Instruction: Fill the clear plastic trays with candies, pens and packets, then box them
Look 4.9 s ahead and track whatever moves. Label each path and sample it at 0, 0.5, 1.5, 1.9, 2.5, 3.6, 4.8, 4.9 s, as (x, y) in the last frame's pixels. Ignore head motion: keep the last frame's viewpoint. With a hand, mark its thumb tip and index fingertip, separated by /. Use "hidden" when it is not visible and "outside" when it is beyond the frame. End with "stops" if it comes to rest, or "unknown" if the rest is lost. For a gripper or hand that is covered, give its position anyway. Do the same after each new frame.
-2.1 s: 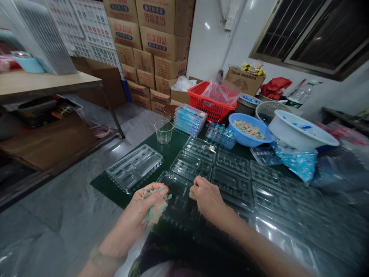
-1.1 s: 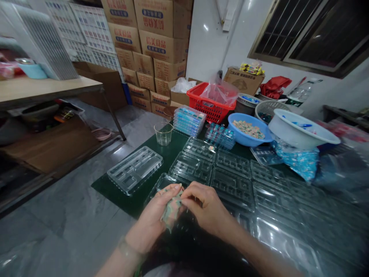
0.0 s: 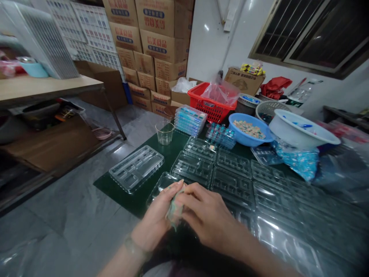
bunch of small green-and-tan packets: (174, 210) (173, 204) (171, 194) (171, 197) (175, 201) (174, 203) (181, 206) (181, 207)
small green-and-tan packet: hidden (188, 200) (210, 162) (207, 164) (206, 164) (206, 167) (209, 165) (209, 165)
right hand: (188, 209)/(179, 206) (193, 204)/(188, 207) (211, 160)/(208, 163) (207, 163)/(208, 166) (207, 163)/(208, 164) (207, 166)/(209, 167) (193, 186)/(192, 191) (194, 189)/(194, 194)

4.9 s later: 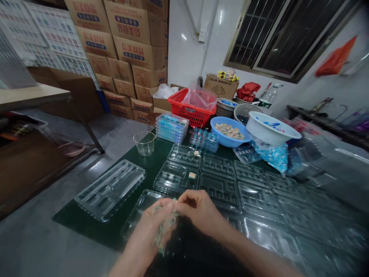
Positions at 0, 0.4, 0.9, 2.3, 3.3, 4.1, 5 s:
bunch of small green-and-tan packets: (165, 229) (164, 228) (165, 224) (183, 226) (180, 228) (179, 229) (186, 239)
small green-and-tan packet: (175, 203) (192, 175) hidden (196, 176) stops
small green-and-tan packet: hidden hidden hidden (191, 201) (193, 191) (191, 205) (210, 211)
left hand: (173, 201)/(173, 207) (172, 201)/(171, 203) (170, 197)/(171, 203) (186, 200)/(189, 209) (190, 205)/(191, 212) (188, 207)/(192, 211) (193, 206)/(194, 215)
right hand: (178, 205)/(178, 211) (197, 172)/(196, 176) (192, 177)/(188, 177) (192, 197)/(193, 203) (198, 189)/(195, 194) (197, 204)/(196, 206) (214, 209)/(208, 205)

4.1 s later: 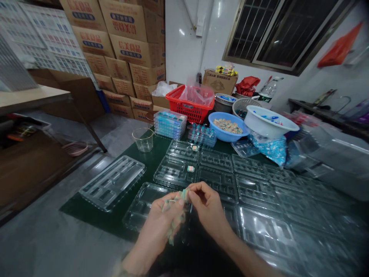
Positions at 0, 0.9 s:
bunch of small green-and-tan packets: (175, 215) (180, 224)
small green-and-tan packet: (186, 194) (203, 199)
right hand: (191, 193)/(191, 195) (206, 197)/(202, 194)

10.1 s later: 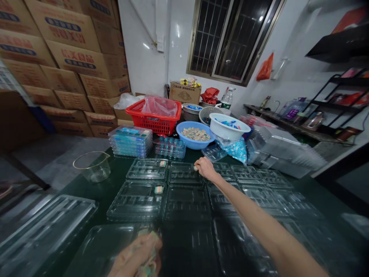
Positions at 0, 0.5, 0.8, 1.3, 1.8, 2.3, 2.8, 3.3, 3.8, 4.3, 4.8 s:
bunch of small green-and-tan packets: hidden hidden hidden (150, 265) (150, 267) (151, 259) (151, 263) (155, 276) outside stops
small green-and-tan packet: hidden hidden hidden (158, 231) (193, 175) (196, 166) (196, 171) stops
small green-and-tan packet: hidden hidden hidden hidden hidden hidden hidden (164, 243) (168, 251) (173, 243) (171, 247)
right hand: (194, 166)/(197, 167) (199, 167)/(198, 169) (201, 167)/(197, 167) (166, 224)/(167, 225) (193, 175)/(194, 179) (195, 163)/(198, 164) (178, 201)/(175, 200) (173, 231)/(172, 239) (176, 239)/(176, 247) (176, 234)/(175, 234) (173, 242)/(175, 239)

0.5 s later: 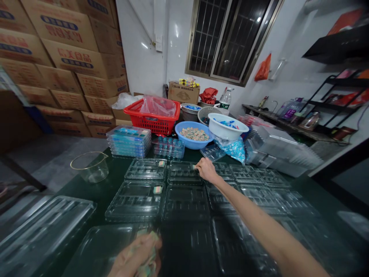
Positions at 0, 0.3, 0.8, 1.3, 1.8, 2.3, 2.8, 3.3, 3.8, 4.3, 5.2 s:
bunch of small green-and-tan packets: hidden hidden (149, 265) (149, 267) (150, 259) (150, 263) (154, 276) outside stops
small green-and-tan packet: hidden hidden (157, 231) (192, 175) (195, 166) (195, 170) stops
small green-and-tan packet: hidden hidden hidden hidden hidden hidden (163, 243) (167, 250) (172, 243) (170, 247) (201, 194)
right hand: (198, 167)/(197, 168) (200, 167)/(196, 167) (165, 224)/(165, 225) (192, 175)/(193, 179) (194, 163)/(197, 164) (177, 201)/(174, 200) (172, 231)/(171, 239) (174, 239)/(175, 247) (175, 234)/(174, 233) (172, 242)/(173, 239) (201, 191)/(203, 194)

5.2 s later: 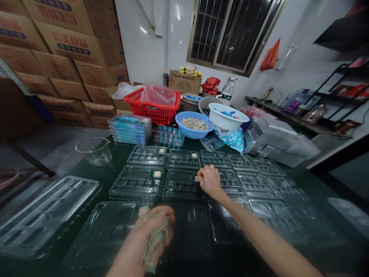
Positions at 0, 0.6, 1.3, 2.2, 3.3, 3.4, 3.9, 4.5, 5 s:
bunch of small green-and-tan packets: (156, 242) (152, 235) (158, 239) (160, 245) (161, 239) (160, 240) (159, 239) (158, 233) (159, 241)
small green-and-tan packet: hidden hidden (167, 211) (165, 235) (196, 181) (198, 178) (197, 180) (195, 181) (193, 183)
left hand: (169, 208)/(171, 211) (151, 199)/(165, 210) (158, 201)/(171, 213) (161, 202)/(176, 220) (162, 200)/(178, 210) (162, 200)/(177, 210) (161, 200)/(176, 210) (155, 198)/(172, 202) (158, 202)/(169, 215)
right hand: (199, 176)/(200, 179) (171, 216)/(162, 208) (173, 207)/(173, 215) (172, 230)/(172, 232) (197, 183)/(197, 178) (200, 178)/(199, 175) (201, 176)/(199, 180) (185, 195)/(181, 189) (168, 232)/(167, 239)

